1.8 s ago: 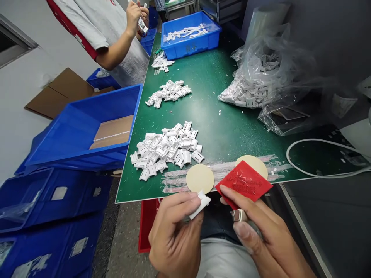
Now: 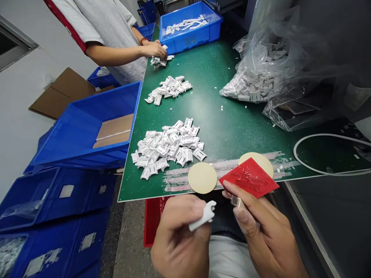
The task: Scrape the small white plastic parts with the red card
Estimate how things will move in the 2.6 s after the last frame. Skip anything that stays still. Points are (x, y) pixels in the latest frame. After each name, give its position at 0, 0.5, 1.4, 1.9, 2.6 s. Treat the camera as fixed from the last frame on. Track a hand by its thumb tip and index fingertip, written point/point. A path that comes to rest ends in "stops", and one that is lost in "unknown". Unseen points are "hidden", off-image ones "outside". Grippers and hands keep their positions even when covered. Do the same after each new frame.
red card: (249, 178) (255, 199) (252, 194) (271, 170) (280, 178)
small white plastic part: (203, 216) (200, 204) (202, 203) (206, 211) (216, 211)
utility knife: (233, 199) (224, 216) (222, 211) (238, 183) (246, 193)
left hand: (207, 207)/(201, 212) (208, 195)/(201, 201) (210, 194)/(203, 202) (211, 197)/(206, 207) (220, 204)/(216, 208)
right hand: (234, 209)/(224, 185) (233, 217)/(224, 197) (232, 209)/(223, 194) (245, 191)/(238, 176) (253, 197)/(245, 180)

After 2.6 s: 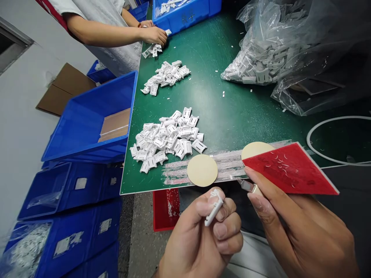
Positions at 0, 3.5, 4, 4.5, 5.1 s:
red card: (290, 170) hidden (254, 176) (237, 139) (265, 169)
small white plastic part: (214, 208) (214, 156) (223, 185) (214, 180) (205, 176)
utility knife: (249, 187) hidden (322, 213) (279, 162) (352, 197)
left hand: (218, 200)/(214, 204) (208, 162)/(218, 147) (213, 186)/(188, 175) unknown

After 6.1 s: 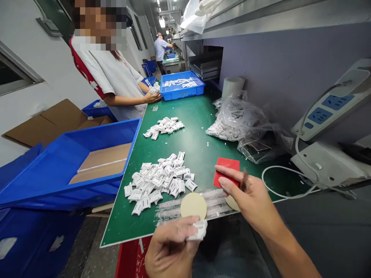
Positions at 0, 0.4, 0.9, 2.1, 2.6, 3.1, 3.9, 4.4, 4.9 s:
red card: (227, 172) (231, 196) (214, 219) (206, 259) (230, 198) (223, 188) (221, 213) (233, 218) (231, 243)
small white plastic part: (198, 230) (197, 232) (211, 255) (201, 231) (193, 215) (206, 221) (205, 218) (210, 234) (206, 241)
utility knife: (244, 180) (265, 207) (247, 217) (252, 266) (257, 213) (244, 205) (247, 225) (268, 226) (274, 249)
left hand: (200, 231)/(183, 243) (196, 231)/(189, 231) (202, 240)/(204, 244) (195, 223)/(201, 219) (198, 216)/(191, 204) (199, 227)/(176, 219) (207, 236)/(186, 231) (211, 237)/(208, 249) (213, 235)/(198, 244)
right hand: (216, 182)/(211, 174) (234, 196)/(223, 190) (236, 241)/(214, 234) outside/(195, 277) (228, 202)/(219, 195) (217, 214)/(210, 193) (221, 230)/(211, 202) (237, 224)/(220, 218) (238, 239)/(221, 228)

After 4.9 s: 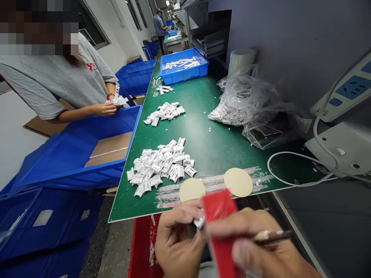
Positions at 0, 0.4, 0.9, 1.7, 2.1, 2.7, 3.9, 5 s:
red card: (223, 228) (239, 172) (231, 199) (227, 194) (230, 192) (230, 201) (241, 192) (235, 197)
small white plastic part: (199, 222) (197, 226) (196, 217) (193, 211) (198, 207) (195, 210) (197, 213) (197, 212)
utility knife: (271, 237) (263, 187) (273, 213) (249, 220) (234, 218) (214, 228) (225, 214) (218, 223)
left hand: (207, 218)/(192, 225) (202, 218)/(184, 234) (192, 212)/(196, 205) (194, 212)/(185, 203) (196, 215)/(194, 217) (193, 222)/(198, 226) (196, 218)/(200, 229) (195, 225)/(202, 230)
right hand: (230, 225)/(214, 212) (229, 177)/(224, 165) (238, 202)/(222, 195) (224, 208)/(214, 197) (229, 228)/(218, 192) (220, 233)/(206, 205) (231, 221)/(219, 196) (225, 229)/(214, 205)

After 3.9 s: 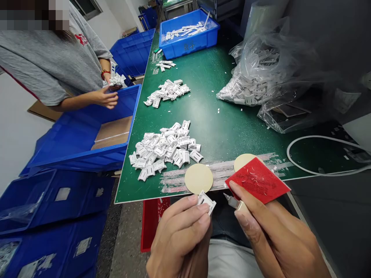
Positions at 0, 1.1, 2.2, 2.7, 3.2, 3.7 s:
red card: (258, 181) (250, 187) (258, 183) (248, 185) (234, 183) (239, 180)
small white plastic part: (206, 203) (205, 203) (201, 203) (205, 204) (206, 212) (208, 212)
utility knife: (237, 204) (229, 214) (244, 208) (241, 212) (232, 220) (229, 218)
left hand: (205, 208)/(210, 222) (203, 216)/(211, 222) (201, 207)/(189, 196) (204, 207)/(203, 217) (209, 238)/(210, 227) (210, 235)/(211, 227)
right hand: (244, 211)/(230, 185) (236, 220)/(224, 194) (247, 214)/(230, 203) (253, 215)/(234, 213) (215, 230)/(237, 218) (219, 234)/(242, 215)

